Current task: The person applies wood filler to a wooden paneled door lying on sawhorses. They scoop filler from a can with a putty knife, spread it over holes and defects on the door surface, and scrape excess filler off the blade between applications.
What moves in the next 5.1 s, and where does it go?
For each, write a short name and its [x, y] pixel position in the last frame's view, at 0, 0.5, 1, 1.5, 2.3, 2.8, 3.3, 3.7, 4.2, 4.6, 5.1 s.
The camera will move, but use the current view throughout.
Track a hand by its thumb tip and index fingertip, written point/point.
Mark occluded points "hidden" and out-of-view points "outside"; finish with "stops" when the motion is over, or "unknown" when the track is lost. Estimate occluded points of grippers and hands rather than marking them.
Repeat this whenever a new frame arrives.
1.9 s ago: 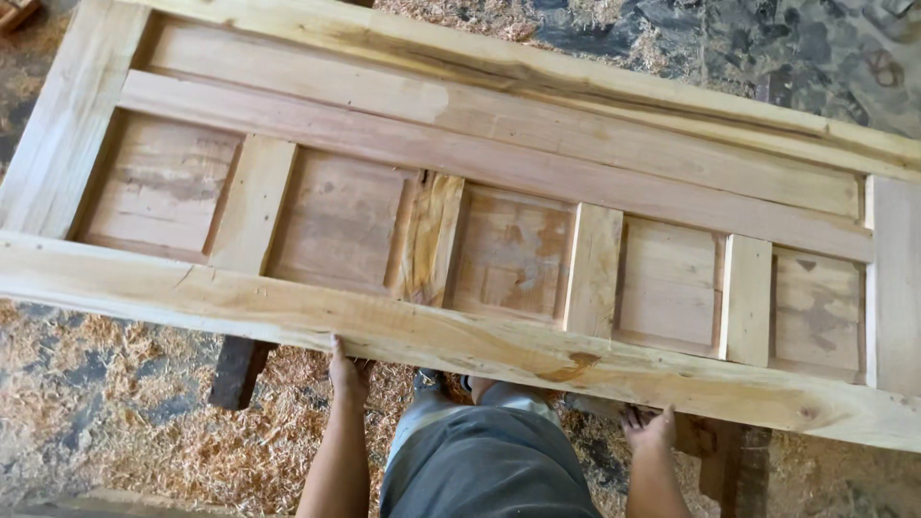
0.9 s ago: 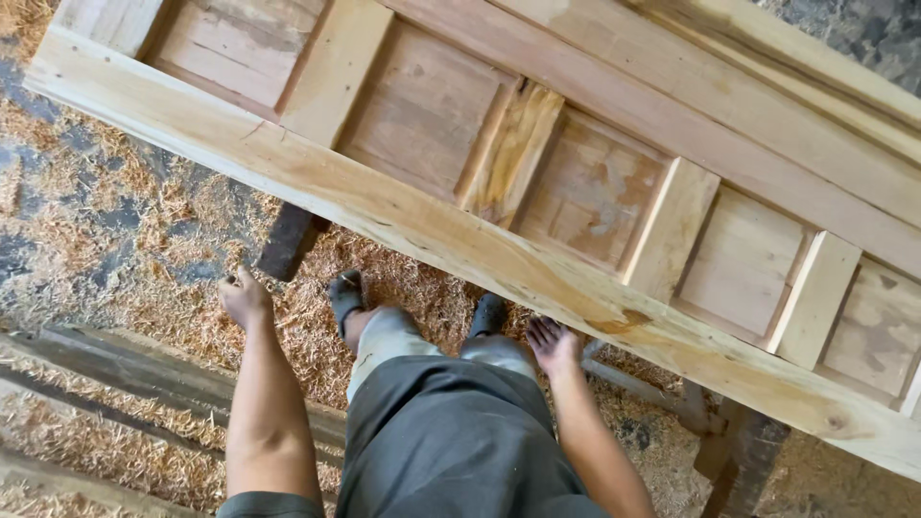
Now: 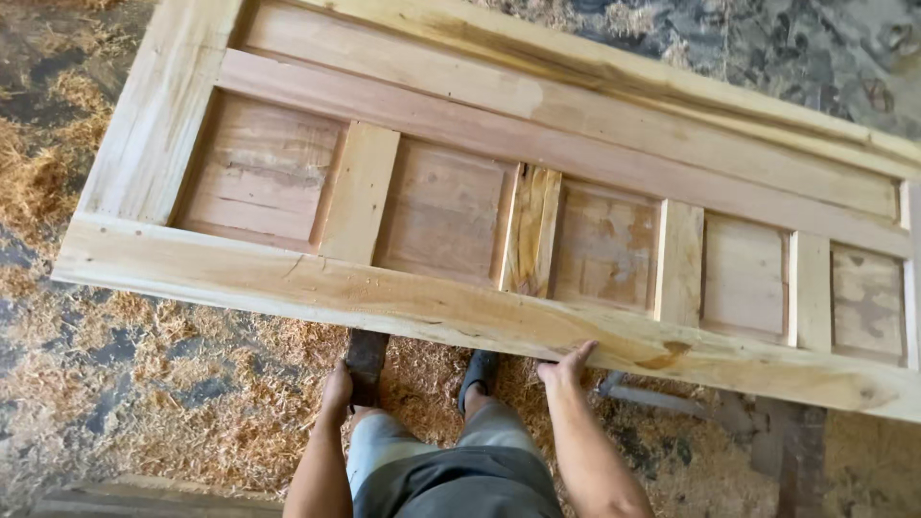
wooden paneled door: [547, 180] [540, 184] [543, 192] [564, 208] stops
dark wooden sawhorse: [366, 363] [363, 370] [364, 366] [368, 377] [437, 366] [478, 359] [478, 359] hidden hidden hidden hidden
red and white filler can: hidden hidden hidden hidden outside outside outside [792, 461] [751, 303] [721, 267] [714, 282]
dark red tube: hidden hidden hidden hidden outside outside outside [826, 499] [798, 314] [802, 277] [820, 291]
flat stirring stick: hidden hidden hidden hidden outside outside outside [783, 445] [741, 284] [714, 239] [689, 268]
dark metal scraper blade: hidden hidden hidden hidden outside outside outside [779, 497] [755, 330] [727, 273] hidden
left hand: [342, 347]/[359, 361] [342, 351]/[357, 370] [350, 346]/[357, 366] [351, 374]/[349, 389] outside outside outside [824, 444]/[782, 406] [774, 283]/[749, 270] [725, 258]/[711, 246] [764, 399]/[742, 372]
right hand: [604, 341]/[576, 338] [610, 346]/[581, 346] [619, 364]/[571, 355] [564, 456]/[537, 449] outside outside outside outside/[821, 510] [812, 351]/[780, 334] [801, 363]/[770, 336] outside

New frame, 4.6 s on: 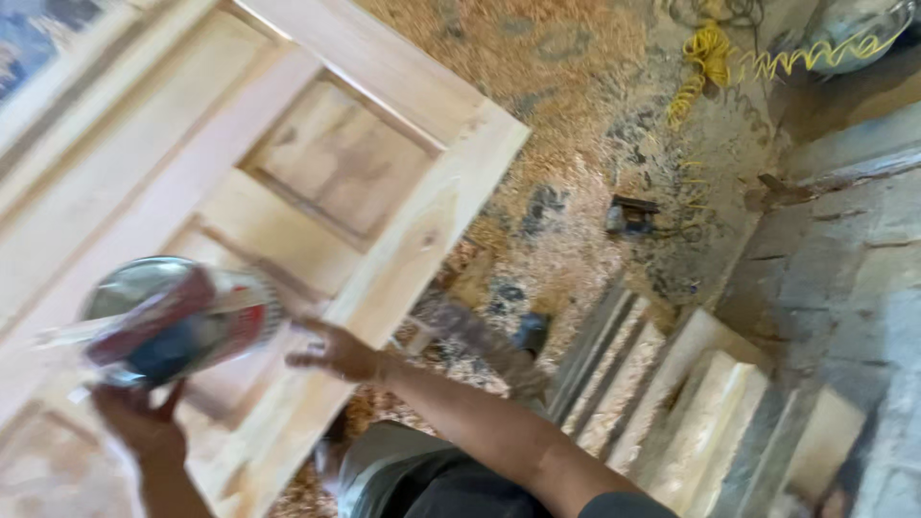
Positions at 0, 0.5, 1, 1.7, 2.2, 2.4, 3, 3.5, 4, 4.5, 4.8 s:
red and white filler can: [180, 319] [200, 333] [200, 333] [200, 333] [200, 333] [200, 333] [200, 333] [162, 327] [79, 125] [75, 120] [71, 117]
dark red tube: [151, 317] [164, 322] [164, 322] [164, 322] [164, 322] [164, 322] [164, 322] [132, 311] [63, 110] [77, 115] [89, 127]
flat stirring stick: [122, 324] [161, 363] [161, 363] [161, 363] [161, 363] [161, 363] [161, 363] [126, 337] [40, 116] stops
dark metal scraper blade: [158, 353] hidden hidden hidden hidden hidden [183, 399] [183, 349] [93, 155] [111, 161] [119, 169]
left hand: [91, 393]/[108, 358] [392, 313]/[353, 320] [422, 212]/[392, 209] [430, 226]/[403, 233] [462, 185]/[439, 195] [457, 187]/[440, 192] [329, 331]/[328, 349] [201, 374]/[192, 350] [105, 194]/[123, 189] [115, 185]/[135, 189] [119, 201]/[133, 187]
right hand: [283, 360]/[285, 316] [561, 276]/[562, 285] [567, 202]/[563, 200] [493, 50]/[500, 56] [392, 47]/[398, 51] [373, 46]/[378, 49] [222, 169]/[221, 191] [32, 243]/[56, 291] outside/[13, 68] outside/[20, 90] outside/[41, 97]

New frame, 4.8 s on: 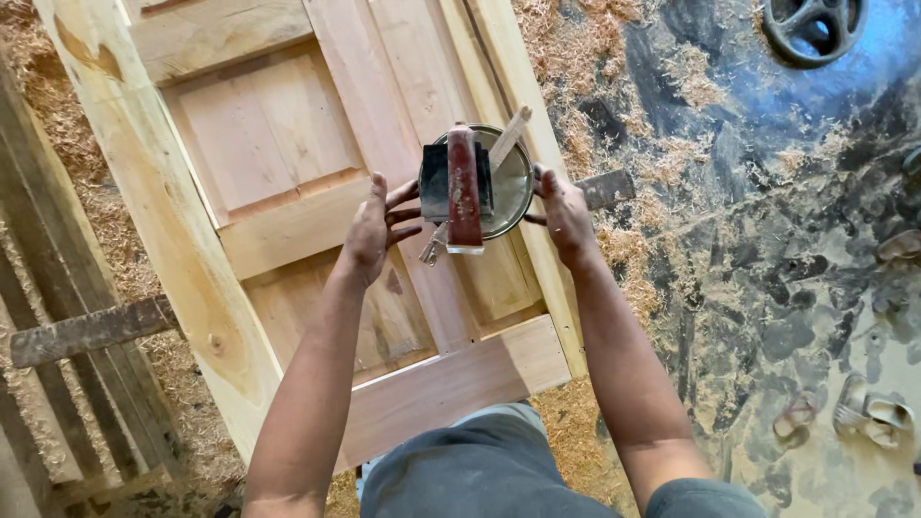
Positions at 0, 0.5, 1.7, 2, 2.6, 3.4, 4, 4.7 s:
dark red tube: [463, 190] [466, 186] [520, 282] [505, 245] [499, 241] [490, 236] stops
dark metal scraper blade: [437, 183] [437, 179] [464, 186] [429, 192] [435, 301] [338, 390] [407, 419] [405, 404]
dark metal scraper blade: hidden hidden hidden hidden [449, 265] [441, 365] [409, 367] [423, 356]
left hand: [376, 175]/[418, 182] [407, 176]/[412, 168] [449, 191]/[463, 134] [408, 172]/[404, 146] [408, 282]/[403, 270] [306, 381]/[300, 371] [398, 446]/[393, 441] [394, 414]/[393, 413]
right hand: [553, 169]/[529, 167] [497, 175]/[512, 159] [509, 284]/[525, 267] [502, 241]/[527, 232] [476, 277]/[464, 270] [460, 357]/[443, 349] [428, 398]/[435, 398] [413, 374]/[412, 362]

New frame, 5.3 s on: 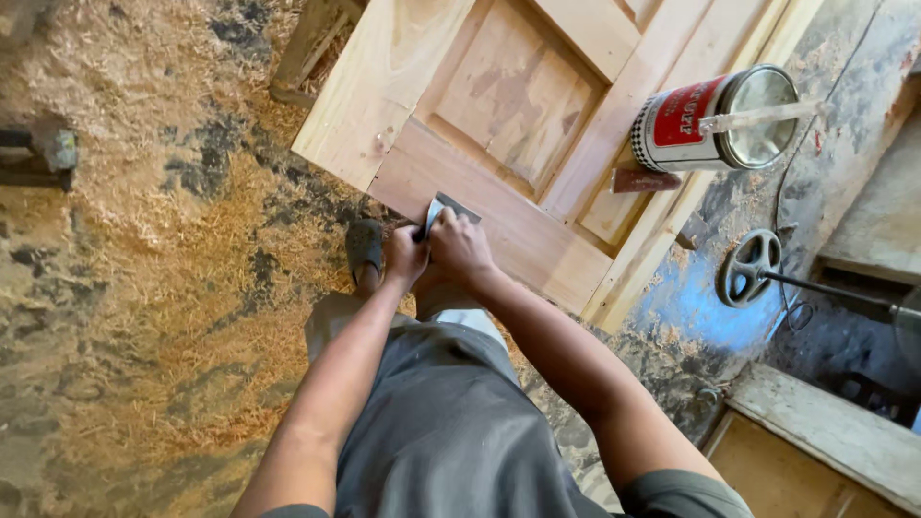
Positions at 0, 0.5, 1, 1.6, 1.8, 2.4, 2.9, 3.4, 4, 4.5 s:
dark metal scraper blade: [449, 211] [428, 228] [453, 216] [444, 212] [445, 229] [427, 228] [358, 250] [446, 223] [444, 210] [424, 242]
dark metal scraper blade: [433, 214] [444, 218] [455, 222] [450, 179] [449, 190] [448, 223] [441, 220] [505, 237] [444, 215] [443, 180]
left hand: [435, 225]/[432, 232] [424, 236]/[416, 230] [448, 242]/[435, 251] [454, 223]/[447, 243] [446, 238]/[451, 262] [437, 249]/[429, 272] [364, 280]/[374, 293] [455, 254]/[449, 267] [448, 223]/[443, 233] [431, 257]/[421, 262]
right hand: [433, 240]/[439, 224] [488, 217]/[486, 199] [463, 248]/[467, 222] [460, 192]/[459, 176] [473, 230]/[468, 205] [444, 257]/[453, 233] [431, 251]/[455, 208] [500, 262]/[503, 235] [447, 234]/[440, 204] [457, 181]/[442, 166]

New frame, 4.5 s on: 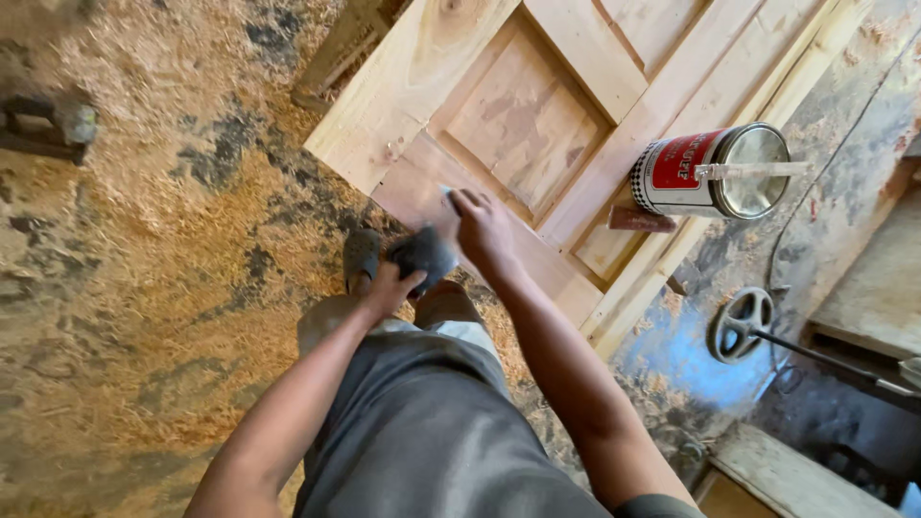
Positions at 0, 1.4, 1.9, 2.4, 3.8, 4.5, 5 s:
dark metal scraper blade: [423, 256] [356, 260] [289, 253] [443, 232] [435, 239] [445, 244] [419, 275]
dark metal scraper blade: [449, 197] hidden hidden [507, 269] [436, 215] [433, 254] [448, 211]
left hand: [428, 271]/[417, 275] [350, 280]/[356, 277] [286, 280]/[293, 280] [439, 251]/[439, 253] [449, 254]/[449, 270] [438, 257]/[442, 268] [419, 280]/[413, 293]
right hand: [462, 199]/[449, 183] [482, 276]/[487, 246] [399, 272]/[387, 268] [516, 260]/[510, 255] [442, 241]/[437, 205] [434, 274]/[434, 241] [453, 227]/[447, 198]

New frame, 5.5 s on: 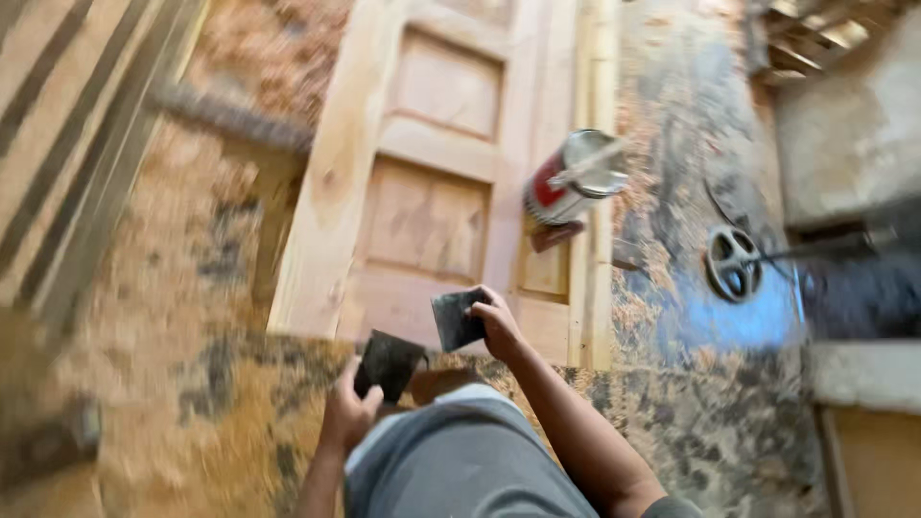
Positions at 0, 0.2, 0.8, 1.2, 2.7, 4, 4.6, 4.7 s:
red and white filler can: [573, 176] [573, 176] [573, 176] [573, 176] [573, 176] [542, 189] [543, 180] [545, 169]
flat stirring stick: [587, 163] [587, 163] [587, 163] [587, 163] [587, 163] [547, 126] [559, 98] [570, 80]
dark metal scraper blade: [387, 366] [404, 355] [463, 333] [498, 384] [464, 315] [504, 298] [485, 200] [485, 192]
dark metal scraper blade: [459, 319] [481, 315] [483, 376] [518, 371] [553, 314] stops
left hand: [377, 385]/[373, 363] [386, 352]/[394, 336] [450, 335]/[451, 320] [486, 374]/[460, 345] [456, 323]/[456, 315] [508, 310]/[499, 304] [485, 213]/[478, 205] [487, 208]/[477, 206]
right hand: [468, 308]/[465, 298] [511, 308]/[506, 302] [503, 338]/[498, 349] [528, 346]/[537, 342] [557, 285]/[559, 275] [548, 159]/[556, 146] [547, 141]/[559, 141] [559, 129]/[569, 127]

